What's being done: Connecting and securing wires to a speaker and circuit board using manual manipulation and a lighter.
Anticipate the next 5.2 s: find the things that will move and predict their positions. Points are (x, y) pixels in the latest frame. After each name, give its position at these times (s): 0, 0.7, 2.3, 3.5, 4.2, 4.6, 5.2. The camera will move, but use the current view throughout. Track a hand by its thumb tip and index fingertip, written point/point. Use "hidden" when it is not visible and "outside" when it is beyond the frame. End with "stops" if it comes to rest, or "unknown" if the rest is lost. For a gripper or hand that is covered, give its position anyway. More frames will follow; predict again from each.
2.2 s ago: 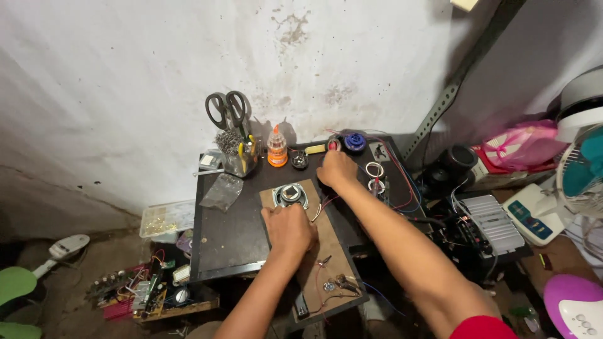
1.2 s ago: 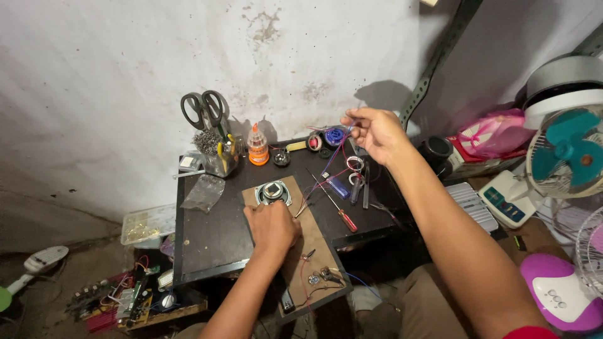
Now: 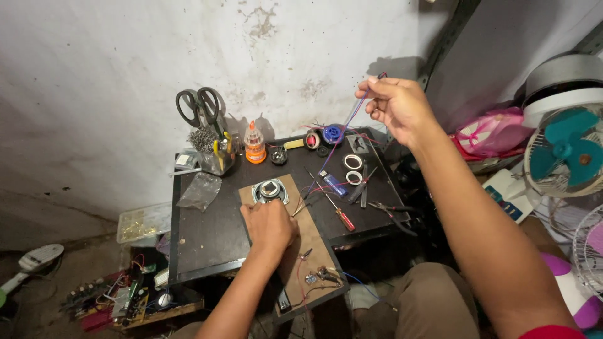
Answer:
red and blue wire lead: (346, 127) (374, 86) (385, 88) (321, 158) stops
white speaker wires: (299, 209) (297, 206) (296, 208) (291, 211) (281, 218) (287, 217) (289, 217)
left hand: (289, 219)/(282, 220) (286, 217)/(277, 220) (286, 216)/(281, 218) (286, 219)/(280, 221) (262, 211)/(265, 212) (282, 223)/(284, 222) (287, 223)/(285, 223)
right hand: (371, 76)/(364, 83) outside/(412, 6) (459, 10)/(455, 16) (298, 217)/(296, 214) stops

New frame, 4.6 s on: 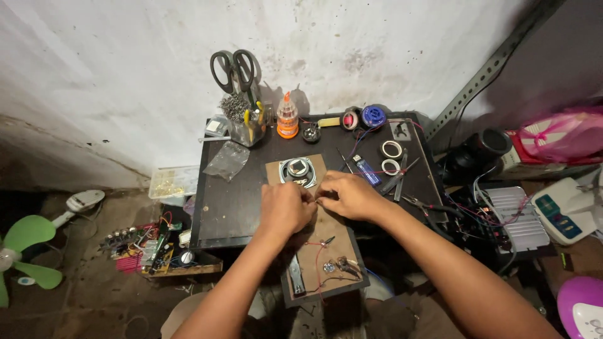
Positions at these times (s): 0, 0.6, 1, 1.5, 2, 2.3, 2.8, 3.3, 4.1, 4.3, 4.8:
left hand: (309, 205)/(311, 204) (314, 207)/(311, 206) (315, 205)/(309, 202) (299, 195)/(300, 195) (308, 203)/(307, 203) (304, 202)/(304, 204) (301, 202)/(304, 207) (301, 196)/(302, 203) (300, 192)/(299, 197) (303, 190)/(302, 196) (313, 199)/(299, 201)
right hand: (323, 205)/(326, 201) (324, 203)/(325, 202) (324, 205)/(323, 201) (324, 204)/(322, 200) (320, 207)/(322, 200) (320, 204)/(322, 202) (317, 201)/(321, 199) (317, 196)/(314, 194) (319, 196)/(320, 189) (324, 189)/(319, 187) (324, 192)/(315, 192)

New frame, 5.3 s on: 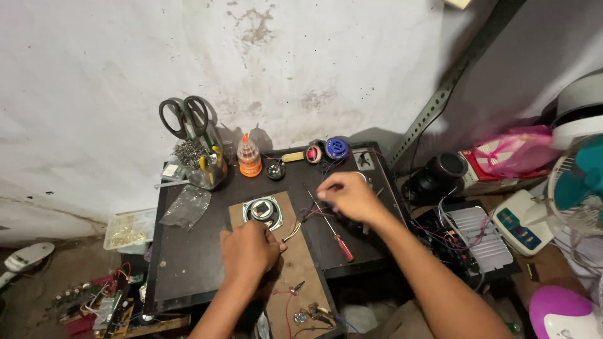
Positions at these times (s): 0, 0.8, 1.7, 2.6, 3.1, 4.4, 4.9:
red and blue wire lead: (318, 209) (344, 202) (295, 241) stops
blue lighter: (335, 204) (335, 204) (335, 204) (335, 204) (336, 206) (352, 194) (372, 172)
translucent hot glue stick: (171, 184) (171, 184) (171, 184) (176, 181) (167, 195) (209, 194) (227, 187)
left hand: (282, 247)/(270, 253) (233, 232)/(231, 232) (219, 232)/(217, 236) (158, 187)/(159, 185) (152, 200)/(150, 198) (180, 207)/(184, 197) (205, 199)/(204, 190)
right hand: (324, 197)/(321, 195) (384, 177)/(384, 171) (361, 184)/(359, 179) (365, 184)/(364, 179) (336, 195)/(338, 191) (351, 182)/(356, 175) (380, 159)/(385, 157)

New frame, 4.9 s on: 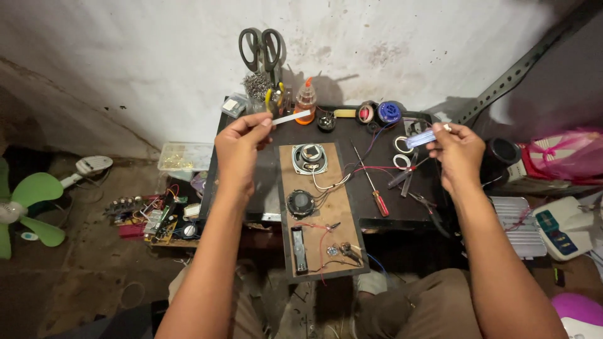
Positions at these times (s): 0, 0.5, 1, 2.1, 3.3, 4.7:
blue lighter: (424, 137) (388, 156) (365, 164) (354, 182) (348, 176) (364, 164)
translucent hot glue stick: (289, 118) (291, 120) (311, 151) (321, 171) (325, 169) (328, 149)
white speaker wires: (331, 186) (331, 186) (331, 186) (328, 188) (325, 188) (344, 183)
left hand: (269, 123)/(269, 115) (274, 123)/(272, 116) (294, 154)/(295, 144) (314, 161)/(326, 168) (325, 176)/(326, 166) (318, 161)/(320, 154)
right hand: (437, 124)/(442, 125) (366, 168)/(369, 157) (347, 176)/(342, 165) (343, 196)/(339, 184) (332, 187)/(338, 187) (363, 139)/(351, 150)

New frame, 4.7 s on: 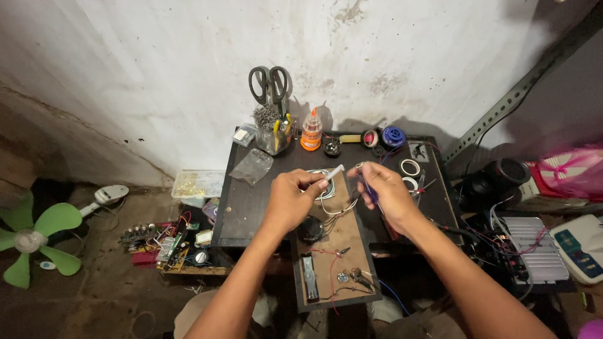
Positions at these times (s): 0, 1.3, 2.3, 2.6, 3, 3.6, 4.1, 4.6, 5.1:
blue lighter: (368, 187) (346, 189) (333, 184) (329, 193) (337, 184) (335, 194) stops
translucent hot glue stick: (332, 174) (359, 167) (369, 169) (384, 165) (381, 163) (368, 169) stops
left hand: (323, 186)/(325, 178) (356, 192)/(348, 188) (326, 175)/(344, 184) (322, 172)/(343, 192) (342, 184)/(344, 185) (335, 173)/(341, 204) (333, 178)/(342, 208) stops
right hand: (366, 163)/(355, 174) (359, 169)/(348, 173) (375, 170)/(373, 166) (378, 167)/(376, 159) (383, 161)/(381, 156) (375, 163)/(371, 161) (370, 168)/(367, 162) (371, 166)/(367, 162) (372, 162)/(368, 164)

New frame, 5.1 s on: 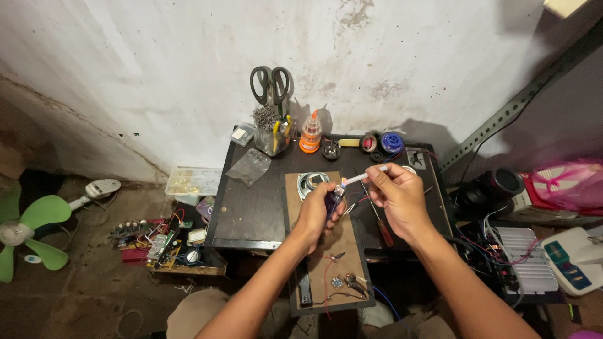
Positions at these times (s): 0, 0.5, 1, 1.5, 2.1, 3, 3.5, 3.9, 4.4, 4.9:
right hand: (371, 167)/(368, 169) (372, 163)/(372, 174) (371, 162)/(375, 178) (372, 162)/(377, 180) (374, 159)/(380, 181) (380, 155)/(381, 183) (382, 151)/(381, 180) stops

